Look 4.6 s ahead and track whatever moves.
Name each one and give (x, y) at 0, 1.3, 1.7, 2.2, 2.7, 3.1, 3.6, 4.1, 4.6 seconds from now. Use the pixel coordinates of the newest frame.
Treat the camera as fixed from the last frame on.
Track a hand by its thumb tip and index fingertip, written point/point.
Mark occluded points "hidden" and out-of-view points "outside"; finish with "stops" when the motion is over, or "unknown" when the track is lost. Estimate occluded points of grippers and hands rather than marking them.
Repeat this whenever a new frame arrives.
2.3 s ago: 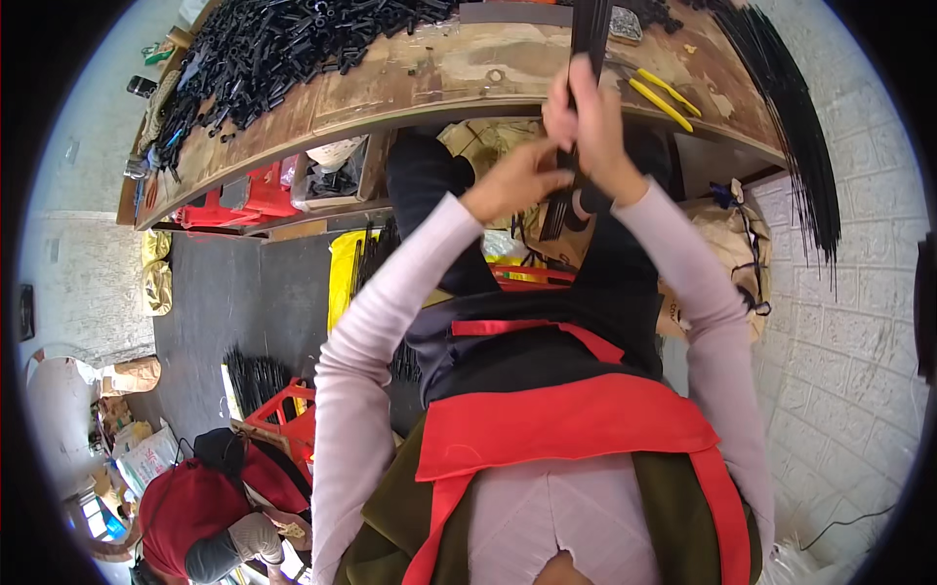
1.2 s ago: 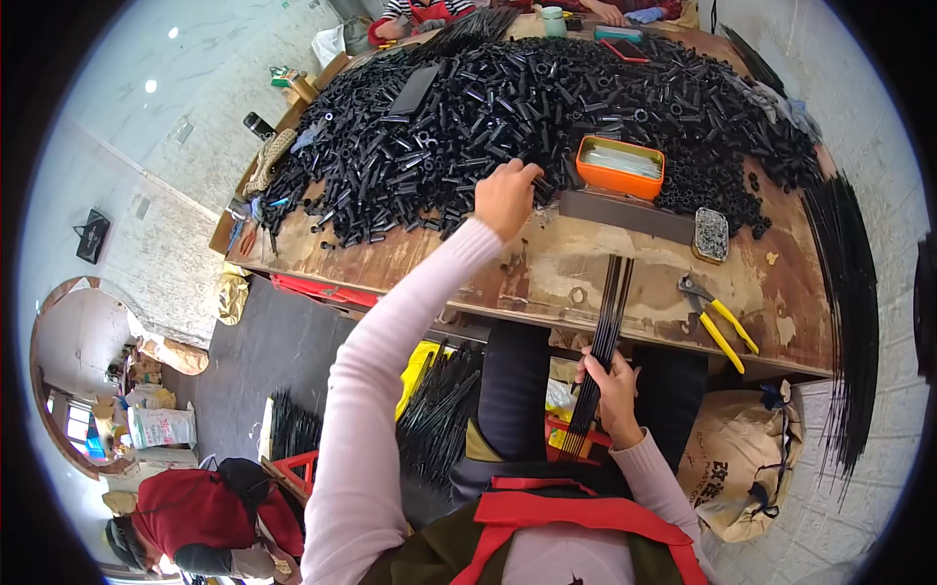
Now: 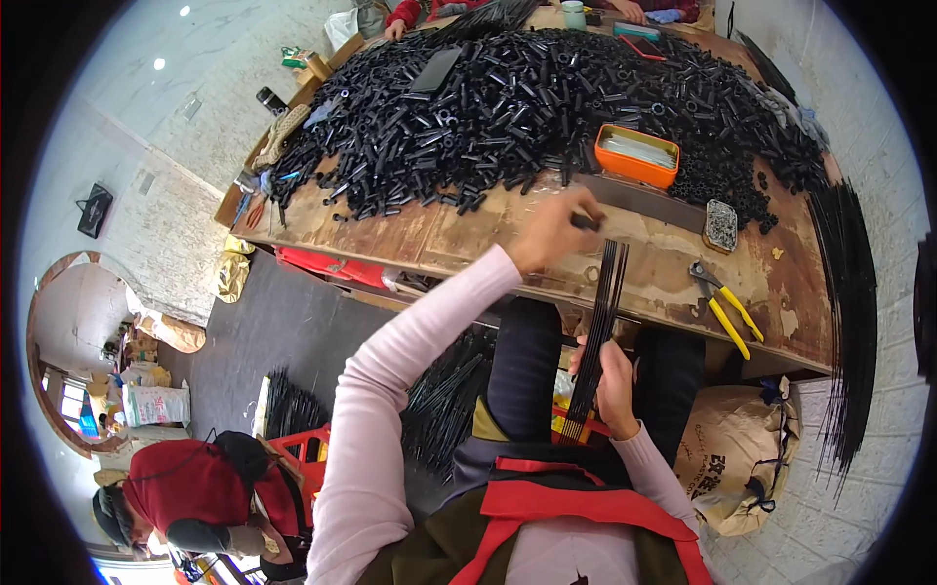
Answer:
bundle of black umbrella ribs: (597, 339) (571, 443) stops
black plastic runner tube: (584, 222) (536, 348) (543, 350) (553, 356) (552, 356) (558, 355) (560, 364) (559, 370) (568, 360)
black plastic sleeve piece: hidden (493, 355) (501, 355) (508, 360) (501, 373) (506, 371) (515, 375) (517, 382) (511, 337)
left hand: (598, 240)/(593, 221) (527, 353)/(542, 347) (536, 353)/(547, 348) (543, 359)/(552, 353) (545, 381)/(551, 354) (548, 378)/(555, 354) (548, 382)/(560, 354) (545, 384)/(574, 375) (550, 340)/(574, 304)
right hand: (607, 342)/(581, 341) (564, 411)/(562, 406) (561, 414)/(560, 410) (559, 413)/(559, 409) (556, 414)/(557, 408) (566, 406)/(565, 395) (567, 410)/(561, 399) (568, 412)/(559, 396) (569, 407)/(560, 383)

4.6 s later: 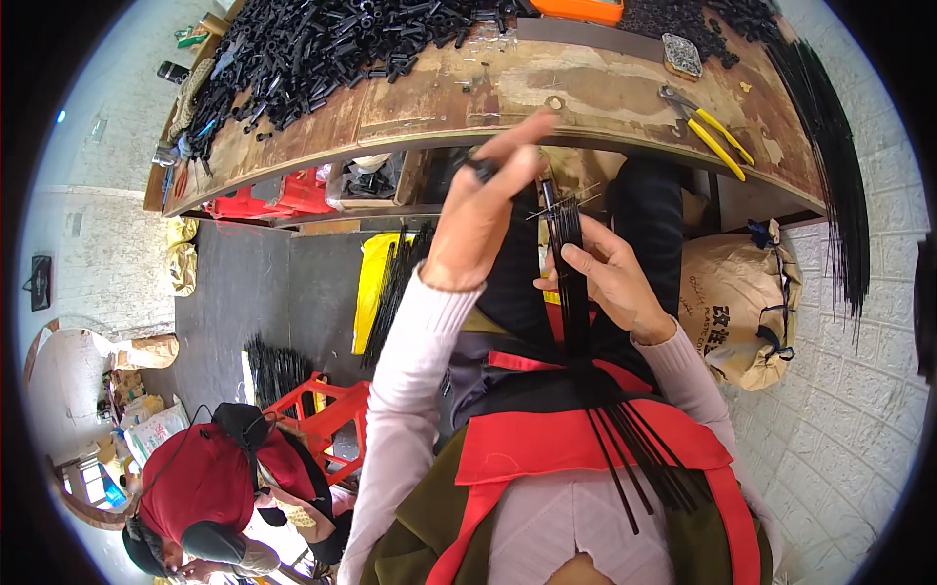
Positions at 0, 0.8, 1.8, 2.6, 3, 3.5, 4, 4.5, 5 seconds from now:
bundle of black umbrella ribs: (574, 295) (569, 291) (573, 294) (572, 295) (568, 277) (536, 249) (535, 234) (526, 242) (526, 244)
black plastic runner tube: (550, 196) (542, 180) (544, 179) (540, 180) (536, 170) (505, 167) stops
black plastic sleeve piece: (480, 168) (528, 145) (538, 145) (531, 150) (526, 139) (495, 134) (496, 124) stops
left hand: (530, 155)/(545, 121) (533, 172)/(542, 159) (541, 175)/(541, 157) (542, 209)/(516, 155) (536, 211)/(532, 181) (511, 210)/(508, 175) (518, 194)/(517, 157) (506, 191)/(511, 167) (505, 191)/(510, 162)
right hand: (566, 249)/(547, 227) (562, 247)/(545, 223) (566, 241)/(548, 217) (566, 242)/(547, 217) (559, 235)/(539, 211) (540, 234)/(533, 214) (537, 219)/(531, 214) stops

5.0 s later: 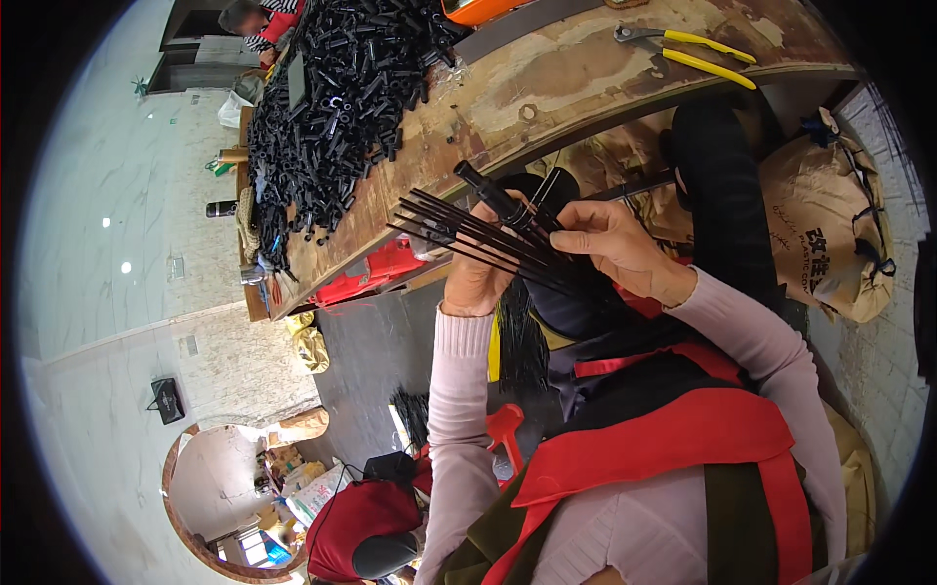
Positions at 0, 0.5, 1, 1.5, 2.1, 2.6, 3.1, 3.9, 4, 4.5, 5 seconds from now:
bundle of black umbrella ribs: (553, 269) (552, 270) (555, 243) (553, 261) (549, 263) (545, 261) (550, 272) (517, 244) (548, 227) (575, 246) (592, 280)
black plastic runner tube: (498, 200) (501, 207) (516, 157) (504, 165) (492, 173) (495, 184) (499, 199) (503, 198) (539, 190) (555, 193) (579, 221)
black plastic sleeve piece: (468, 174) (472, 182) (491, 127) (477, 134) (462, 145) (465, 159) (468, 174) (473, 177) (519, 166) (536, 167) (563, 190)
yellow-handled pliers: (685, 48) (685, 48) (685, 48) (685, 48) (685, 48) (685, 48) (685, 48) (685, 48) (674, 50) (701, 209) (667, 238)
left hand: (506, 234)/(513, 193) (507, 238)/(520, 199) (509, 208)/(513, 182) (542, 209)/(528, 194) (543, 205)/(533, 193) (544, 216)/(541, 201) (547, 226)/(542, 206) (550, 219)/(562, 217) (575, 217)/(584, 210) (609, 225)/(608, 201) (623, 269)/(630, 216)
right hand: (556, 239)/(552, 233) (558, 243)/(554, 238) (561, 217)/(557, 209) (558, 223)/(554, 204) (552, 225)/(558, 208) (555, 233)/(559, 217) (557, 232)/(532, 223) (663, 135)/(649, 108) (694, 72)/(690, 36) (706, 232)/(691, 229) (692, 224)/(637, 181)

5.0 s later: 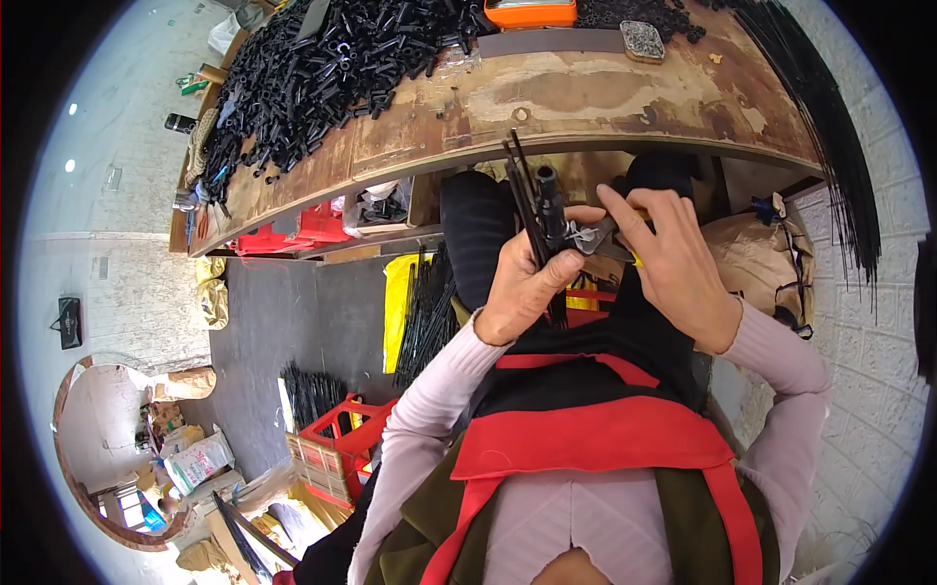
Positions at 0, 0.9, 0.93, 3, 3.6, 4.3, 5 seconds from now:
bundle of black umbrella ribs: (549, 263) (537, 250) (535, 248) (535, 256) (538, 252) (526, 232) (533, 246)
black plastic runner tube: (552, 209) (542, 197) (539, 195) (539, 205) (550, 202) (532, 176) (545, 194)
black plastic sleeve piece: (546, 180) (539, 166) (534, 164) (537, 178) (553, 172) (529, 144) (548, 162)
yellow-handled pliers: (622, 244) (626, 251) (627, 238) (626, 232) (628, 262) (615, 213) (623, 263)
left hand: (584, 256)/(593, 220) (565, 245)/(587, 217) (565, 242)/(584, 214) (563, 251)/(562, 243) (566, 244)/(568, 231) (562, 216)/(573, 192) (572, 235)/(588, 213)
right hand: (643, 242)/(610, 192) (648, 269)/(638, 213) (648, 259)/(640, 205) (643, 247)/(606, 188) (630, 314)/(628, 289) (640, 241)/(622, 187) (644, 317)/(631, 308)

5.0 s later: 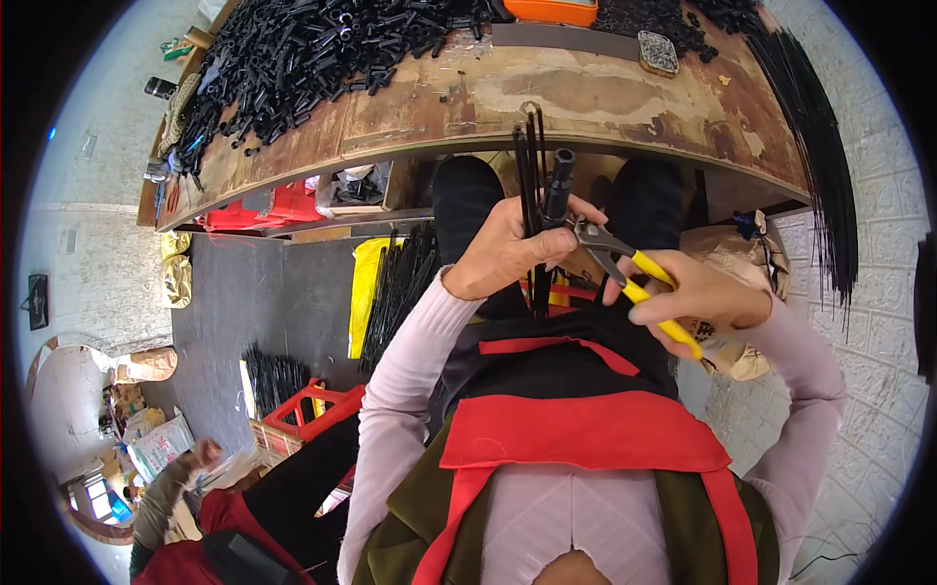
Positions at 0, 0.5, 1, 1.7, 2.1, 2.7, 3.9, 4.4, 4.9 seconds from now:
bundle of black umbrella ribs: (539, 246) (535, 244) (531, 244) (525, 218) (542, 189) (530, 209) (548, 242) stops
black plastic runner tube: (556, 195) (549, 193) (540, 191) (527, 176) (544, 149) (532, 162) (561, 195) stops
black plastic sleeve piece: (564, 162) (553, 165) (541, 161) (521, 147) (542, 128) (530, 135) (562, 167) (565, 165) (569, 161)
yellow-handled pliers: (634, 273) (636, 271) (621, 252) (672, 146) (657, 52) (676, 25) (659, 202) (651, 221) (642, 252)
left hand: (584, 239)/(594, 217) (578, 240)/(592, 219) (570, 233)/(569, 219) (555, 200)/(562, 174) (568, 174)/(579, 161) (556, 187)/(565, 173) (538, 219)/(579, 185) (539, 216)/(581, 186) (533, 203)/(591, 215)
right hand: (646, 325)/(629, 314) (642, 298)/(618, 268) (619, 268)/(615, 269) (662, 162)/(664, 140) (666, 68)/(664, 60) (661, 43)/(668, 53) (596, 219)/(595, 209) (592, 224)/(596, 211) (638, 271)/(631, 265)

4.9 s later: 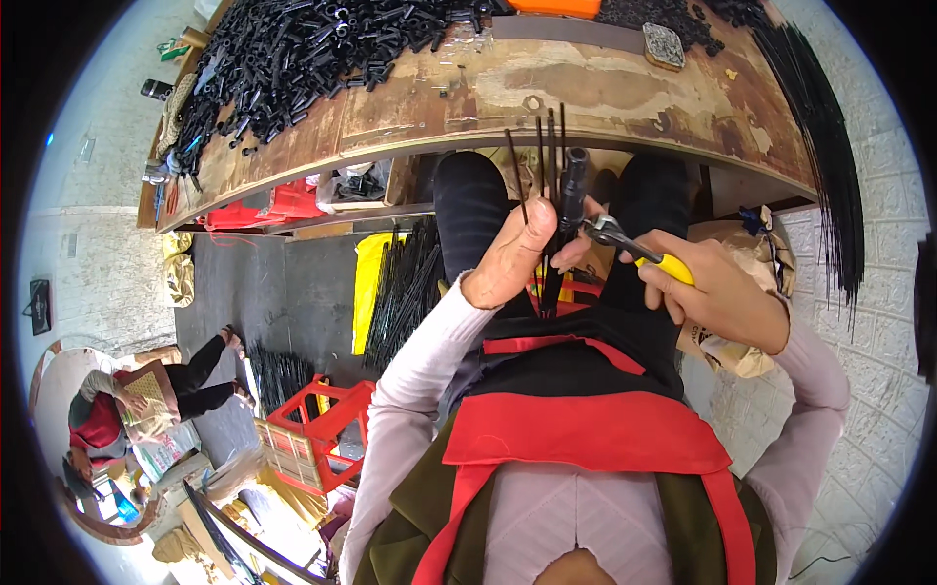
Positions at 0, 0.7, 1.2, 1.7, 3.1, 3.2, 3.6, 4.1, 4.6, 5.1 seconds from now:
bundle of black umbrella ribs: (552, 241) (545, 241) (544, 229) (537, 210) (596, 262) (591, 261) (592, 280) (589, 280) (594, 261) (584, 189)
black plastic runner tube: (572, 190) (562, 188) (567, 175) (549, 143) hidden hidden hidden hidden hidden hidden
black plastic sleeve piece: (577, 161) (565, 158) (571, 147) (554, 114) hidden hidden hidden hidden hidden hidden
yellow-handled pliers: (651, 257) (653, 267) (650, 231) (631, 195) (688, 103) stops
left hand: (540, 206)/(599, 216) (531, 199)/(592, 184) (531, 187)/(589, 198) (523, 147)/(577, 168) (598, 249)/(605, 207) (594, 249)/(595, 212) (600, 273)/(597, 250) (599, 286)/(581, 268) (599, 270)/(598, 258) (596, 188)/(580, 177)
right hand: (647, 274)/(639, 267) (648, 279)/(646, 283) (646, 254)/(644, 244) (625, 214)/(625, 189) (607, 260)/(606, 229) (601, 254)/(598, 226) (602, 291)/(618, 265) (604, 302)/(634, 272) (614, 267)/(637, 245) (649, 22)/(643, 18)

